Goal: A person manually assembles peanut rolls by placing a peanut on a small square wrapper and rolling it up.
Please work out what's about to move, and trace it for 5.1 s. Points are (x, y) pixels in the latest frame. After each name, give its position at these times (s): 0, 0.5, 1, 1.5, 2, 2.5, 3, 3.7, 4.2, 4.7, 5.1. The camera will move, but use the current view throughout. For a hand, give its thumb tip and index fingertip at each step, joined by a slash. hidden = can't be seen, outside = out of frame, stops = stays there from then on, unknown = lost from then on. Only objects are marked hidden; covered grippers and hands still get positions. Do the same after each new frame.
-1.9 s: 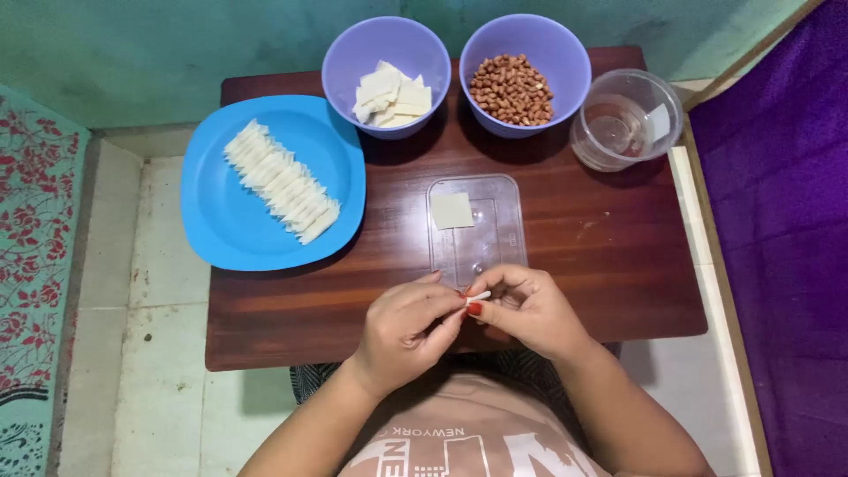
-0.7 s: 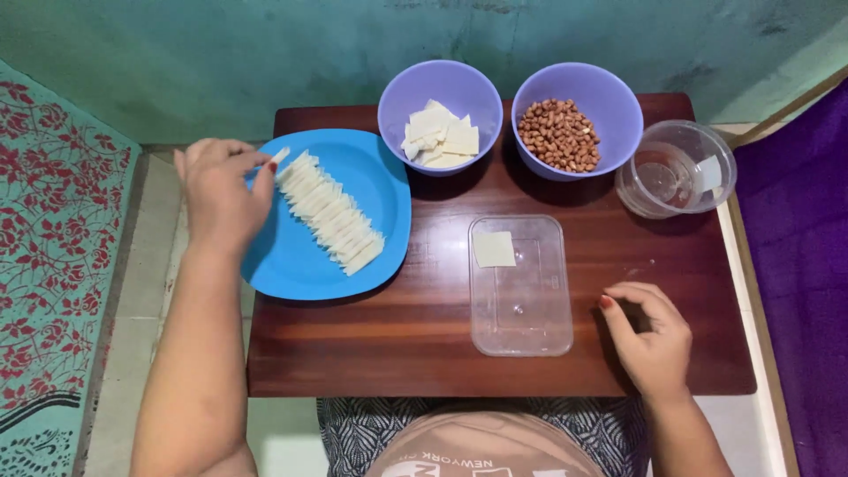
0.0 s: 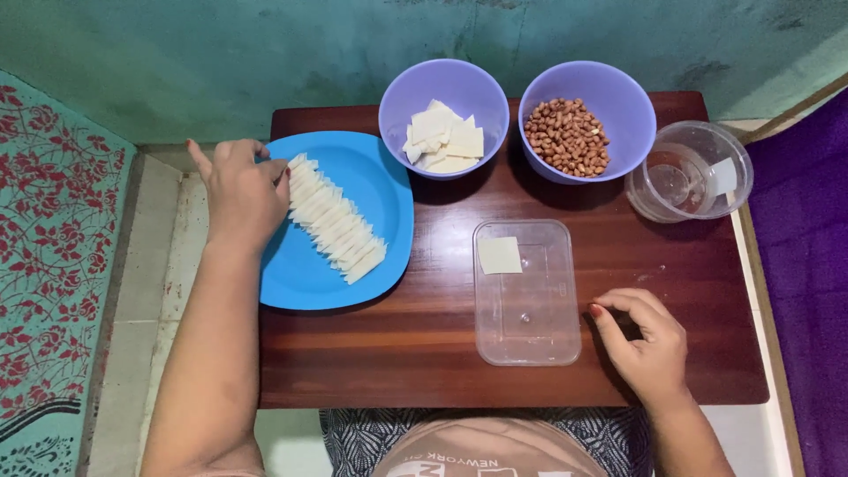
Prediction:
thin white square wrapper: (500, 254) (500, 254) (500, 254) (500, 254) (508, 260) (511, 223) (514, 243) (514, 253) stops
stack of white square wrappers: (500, 254) (500, 254) (500, 254) (500, 254) (508, 260) (511, 223) (511, 243) (513, 253) stops
left hand: (286, 172)/(283, 163) (279, 169)/(279, 170) (277, 167)/(277, 164) (470, 257)/(473, 246) (495, 258)/(491, 250) (508, 235)/(485, 213) (514, 250)/(513, 237) (512, 260)/(516, 247) (521, 266)/(521, 251) (515, 263)/(517, 249) (510, 258)/(515, 248)
right hand: (596, 314)/(602, 303) (592, 316)/(597, 305) (591, 317)/(596, 307) (591, 315)/(593, 309) (531, 249)/(527, 238) (528, 241)/(528, 217) (537, 248)/(539, 216) (529, 259)/(533, 223) (530, 259)/(535, 225) (540, 254)/(540, 224) (539, 255)/(541, 223)

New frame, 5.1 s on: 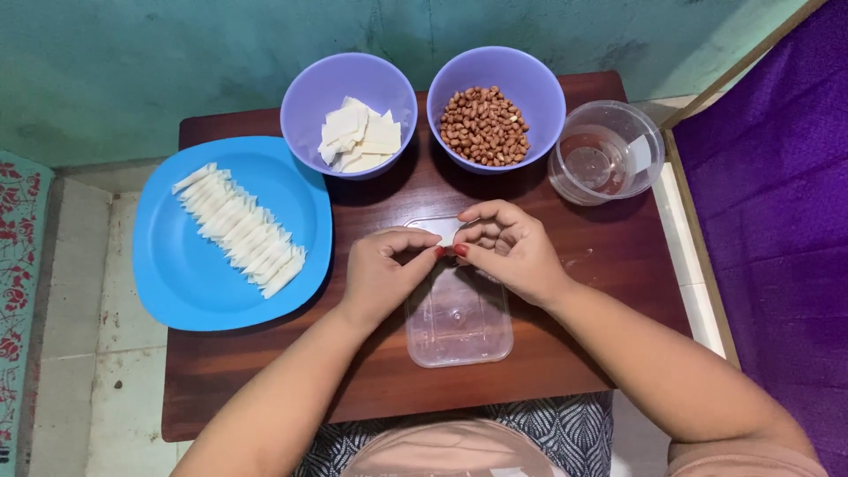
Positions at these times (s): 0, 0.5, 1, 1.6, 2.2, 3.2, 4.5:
thin white square wrapper: (448, 242) (449, 245) (449, 251) (451, 259) (454, 245) (454, 300) (460, 286)
left hand: (436, 253)/(439, 242) (439, 255)/(441, 247) (445, 262)/(445, 248) (443, 253)/(450, 254) (418, 236)/(421, 239) (428, 251)/(429, 240) (448, 308)/(450, 304)
right hand: (463, 247)/(464, 214) (461, 249)/(462, 215) (458, 257)/(454, 226) (459, 259)/(459, 219) (474, 244)/(473, 209) (468, 287)/(461, 281) (474, 326)/(467, 292)

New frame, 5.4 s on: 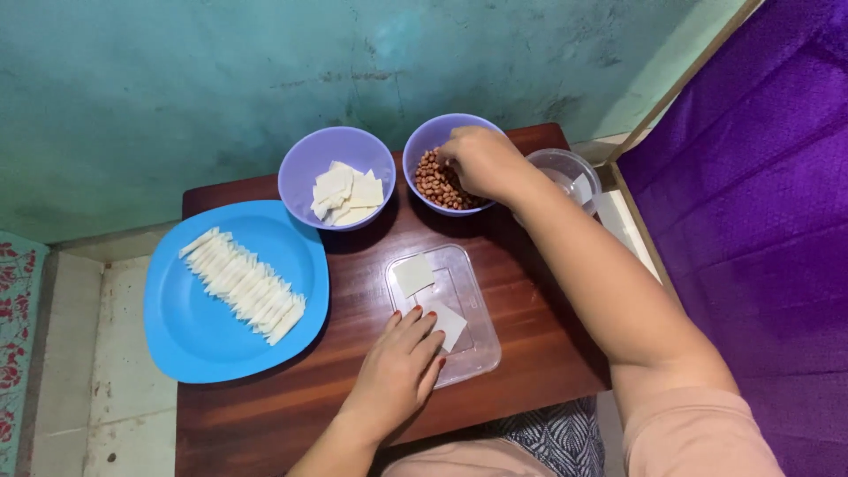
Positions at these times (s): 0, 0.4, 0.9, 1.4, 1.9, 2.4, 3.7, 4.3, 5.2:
thin white square wrapper: (447, 325) (445, 325) (446, 321) (449, 323) (442, 306) stops
brown peanut: hidden hidden (446, 151) (450, 309) (446, 322) hidden hidden hidden hidden
left hand: (441, 359)/(442, 335) (441, 356)/(440, 335) (444, 353)/(440, 338) (441, 337)/(437, 321) (442, 335)/(437, 324) (442, 327)/(436, 323) stops
right hand: (453, 162)/(444, 162) (456, 160)/(448, 160) (458, 154)/(451, 146) (459, 310)/(454, 311) (456, 319)/(452, 319) (457, 321)/(455, 327) (455, 322)/(451, 320) (453, 322)/(452, 321) (460, 318)/(455, 318)

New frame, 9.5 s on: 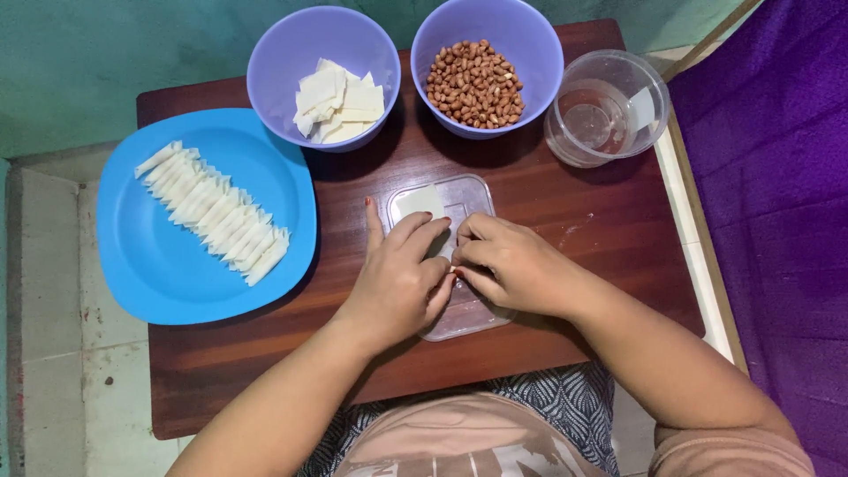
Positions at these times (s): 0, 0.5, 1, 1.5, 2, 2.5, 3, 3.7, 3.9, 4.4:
thin white square wrapper: (449, 254) (448, 255) (449, 261) (450, 263) (467, 269) (470, 270) (468, 259) (460, 249) (454, 239) (464, 247)
left hand: (450, 272)/(443, 263) (449, 268)/(444, 260) (448, 266)/(444, 258) (451, 266)/(444, 258) (447, 280)/(445, 281) (449, 276)/(446, 275) (455, 280)/(468, 252) (446, 262)/(453, 250) (439, 253)/(447, 242) (443, 262)/(451, 250)
right hand: (464, 272)/(466, 264) (464, 269)/(463, 264) (465, 268)/(459, 262) (466, 266)/(460, 260) (460, 283)/(446, 265) (459, 277)/(454, 274) (457, 271)/(462, 265) (461, 259)/(458, 264) (465, 254)/(456, 261) (468, 257)/(462, 241)

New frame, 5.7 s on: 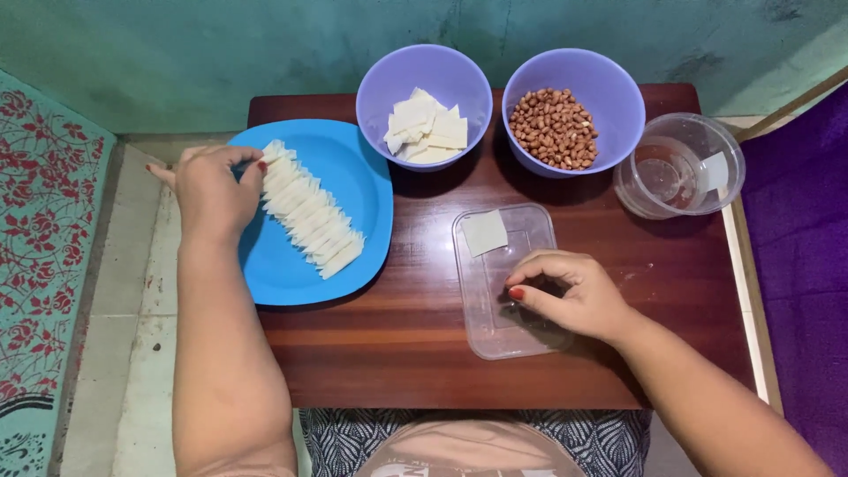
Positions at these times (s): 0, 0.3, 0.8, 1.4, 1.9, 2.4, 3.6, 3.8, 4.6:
left hand: (258, 167)/(258, 159) (259, 172)/(260, 160) (260, 170)/(259, 161) (260, 171)/(261, 161) (264, 175)/(265, 168) (257, 172)/(263, 165) (231, 195)/(255, 144) (246, 176)/(258, 138) (495, 248)/(485, 250)
right hand: (518, 295)/(513, 288) (515, 299)/(511, 290) (515, 300)/(510, 293) (514, 301)/(509, 294) (514, 301)/(509, 294) (514, 303)/(508, 294) (515, 293)/(513, 290) (525, 280)/(521, 273) (523, 228)/(513, 222)

